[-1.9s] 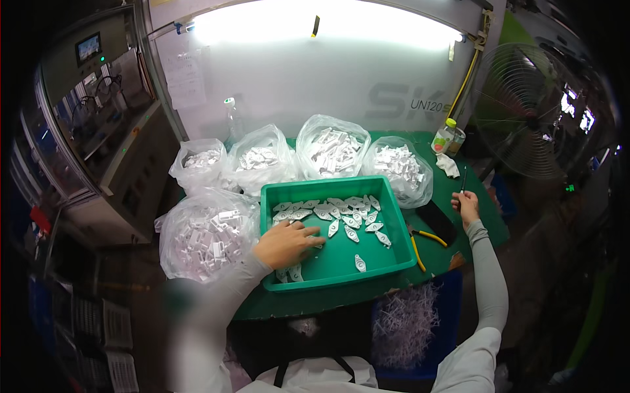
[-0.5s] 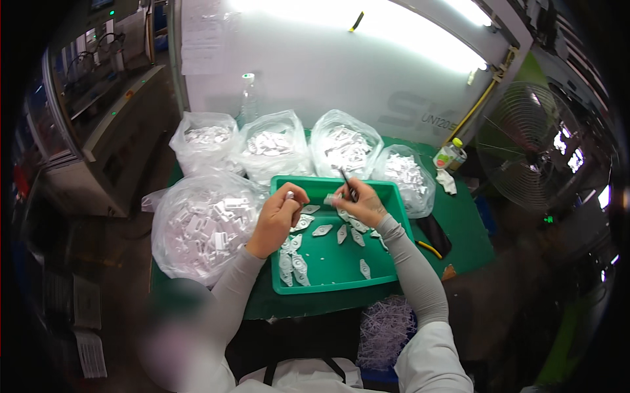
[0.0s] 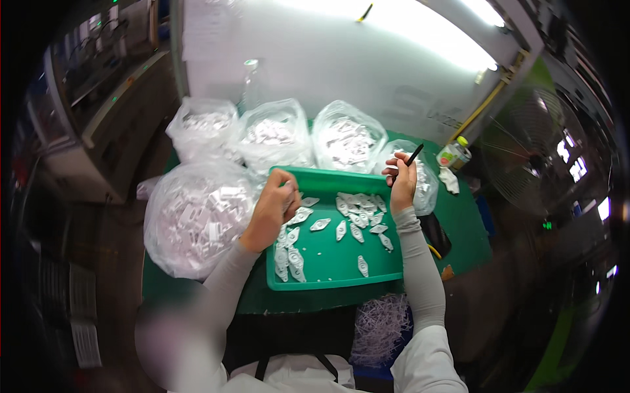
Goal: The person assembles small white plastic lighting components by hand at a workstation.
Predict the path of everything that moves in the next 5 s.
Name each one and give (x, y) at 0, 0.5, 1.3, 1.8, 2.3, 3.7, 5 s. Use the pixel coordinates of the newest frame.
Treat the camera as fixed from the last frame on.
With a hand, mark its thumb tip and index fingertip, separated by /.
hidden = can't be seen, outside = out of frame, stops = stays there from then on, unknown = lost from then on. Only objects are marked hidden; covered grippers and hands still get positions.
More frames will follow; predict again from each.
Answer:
black trimming knife: (411, 158) (335, 183) (344, 186) (345, 201) stops
white diamond-shaped plastic piece: (297, 184) (305, 179) (313, 186) (313, 189) stops
left hand: (288, 184)/(295, 183) (304, 179)/(310, 169) (309, 191)/(320, 186) (314, 188)/(322, 185) (316, 191)/(325, 191) stops
right hand: (400, 160)/(395, 154) (338, 191)/(325, 178) (345, 190)/(338, 177) (330, 203)/(332, 183) (330, 203)/(332, 185) (333, 200)/(334, 185) (332, 196)/(331, 183)

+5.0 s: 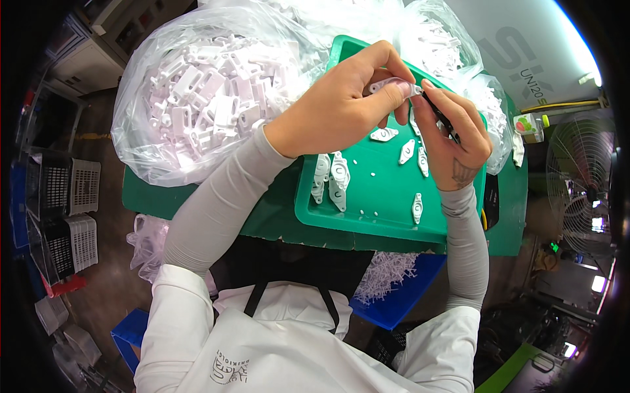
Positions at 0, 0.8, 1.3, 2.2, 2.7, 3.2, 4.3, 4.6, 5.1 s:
black trimming knife: (439, 116) (442, 105) hidden hidden (436, 82) (445, 105) (451, 116) stops
white diamond-shaped plastic piece: (384, 134) (384, 134) (384, 134) (384, 134) (396, 127) (424, 91) (428, 100) stops
left hand: (408, 91)/(410, 88) (400, 91)/(403, 86) (394, 92)/(397, 85) outside (396, 135)/(403, 124) (419, 91)/(421, 86) stops
right hand: (415, 102)/(426, 83) (414, 97)/(412, 90) (407, 98)/(403, 98) (442, 81)/(429, 76) (434, 85)/(432, 72) (431, 103)/(434, 83) (429, 112)/(440, 95) stops

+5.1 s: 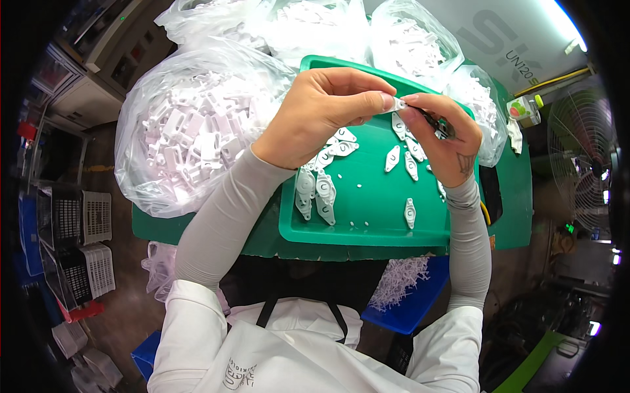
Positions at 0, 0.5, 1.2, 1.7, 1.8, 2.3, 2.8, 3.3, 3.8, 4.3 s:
black trimming knife: (429, 119) (431, 118) (427, 116) (427, 86) (433, 90) (436, 86) (435, 87) (423, 92) (419, 90) (419, 110)
white diamond-shaped plastic piece: (394, 104) (394, 101) (389, 99) (379, 106) (380, 111) (366, 61) hidden hidden hidden hidden
left hand: (384, 103)/(390, 93) (385, 101)/(390, 90) (385, 97)/(379, 92) (384, 108)/(382, 99) (385, 112)/(386, 104) (364, 74)/(368, 52) (351, 125)/(362, 114) (355, 138)/(363, 130) (385, 104)/(388, 78) (380, 96)/(384, 68)
right hand: (403, 117)/(410, 99) (405, 112)/(412, 95) (399, 108)/(405, 92) (419, 87)/(421, 71) (424, 86)/(426, 71) (431, 79)/(431, 68) (428, 78)/(428, 66) (414, 86)/(413, 74) (411, 95)/(411, 74) (396, 113)/(403, 89)

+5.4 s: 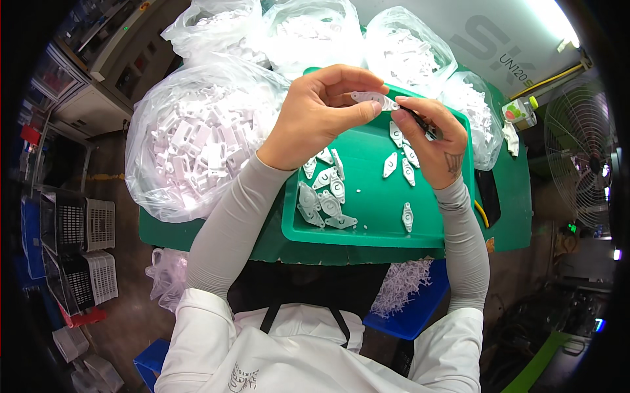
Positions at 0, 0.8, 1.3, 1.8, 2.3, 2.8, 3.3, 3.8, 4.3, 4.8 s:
white diamond-shaped plastic piece: (375, 100) (377, 101) (377, 100) (377, 101) (376, 101) (377, 101) (376, 99) (373, 95) (353, 51) hidden
left hand: (376, 109)/(379, 82) (381, 110)/(378, 85) (382, 111)/(377, 84) (382, 111)/(377, 85) (380, 111)/(378, 85) (382, 112)/(378, 90) (382, 110)/(376, 85) (377, 102)/(372, 87) (356, 56)/(368, 45) (387, 142)/(388, 124)
right hand: (395, 118)/(400, 100) (399, 111)/(401, 95) (398, 111)/(404, 91) (400, 111)/(404, 94) (399, 110)/(403, 96) (399, 110)/(404, 97) (399, 110)/(407, 91) (430, 91)/(417, 73) (433, 90)/(426, 77) (435, 91)/(425, 71)

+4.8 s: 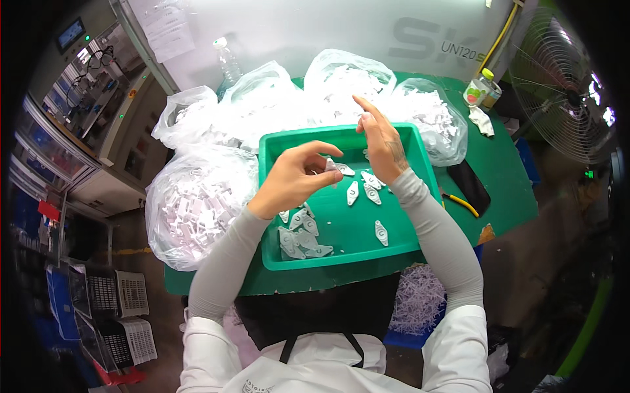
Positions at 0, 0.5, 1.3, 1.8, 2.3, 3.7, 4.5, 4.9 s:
black trimming knife: hidden (345, 136) (351, 154) (352, 155) (355, 156) (363, 146) (363, 155) (355, 154)
white diamond-shaped plastic piece: (331, 167) (307, 153) (319, 156) (320, 157) (320, 157) (311, 154) stops
left hand: (340, 176)/(340, 160) (314, 156)/(308, 141) (311, 156)/(315, 148) (311, 158)/(317, 149) (310, 158)/(316, 149) (314, 154)/(315, 149) (319, 158)/(319, 152) (307, 152)/(310, 144)
right hand: (367, 116)/(359, 100) (339, 148)/(337, 124) (333, 163)/(327, 142) (333, 162)/(329, 144) (334, 160)/(330, 146) (335, 145)/(337, 151) (341, 160)/(339, 157) (348, 139)/(335, 127)

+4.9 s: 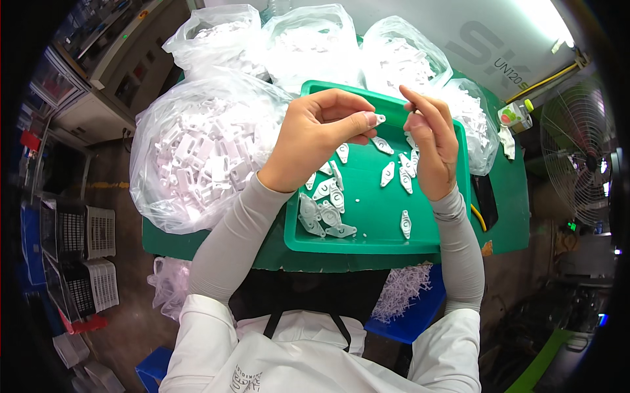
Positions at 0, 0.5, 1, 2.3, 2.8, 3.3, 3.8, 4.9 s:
black trimming knife: (412, 136) (407, 131) (406, 130) (409, 127) (415, 123) hidden hidden (410, 114)
white diamond-shaped plastic piece: (383, 145) (383, 145) (383, 145) (383, 145) (383, 145) (383, 145) (383, 145) (363, 107)
right hand: (414, 119)/(403, 99) (385, 135)/(394, 117) (384, 135)/(393, 117) (388, 128)/(398, 113) (392, 122)/(403, 106) (381, 121)/(381, 115) (396, 108)/(392, 113) (405, 112)/(404, 92)

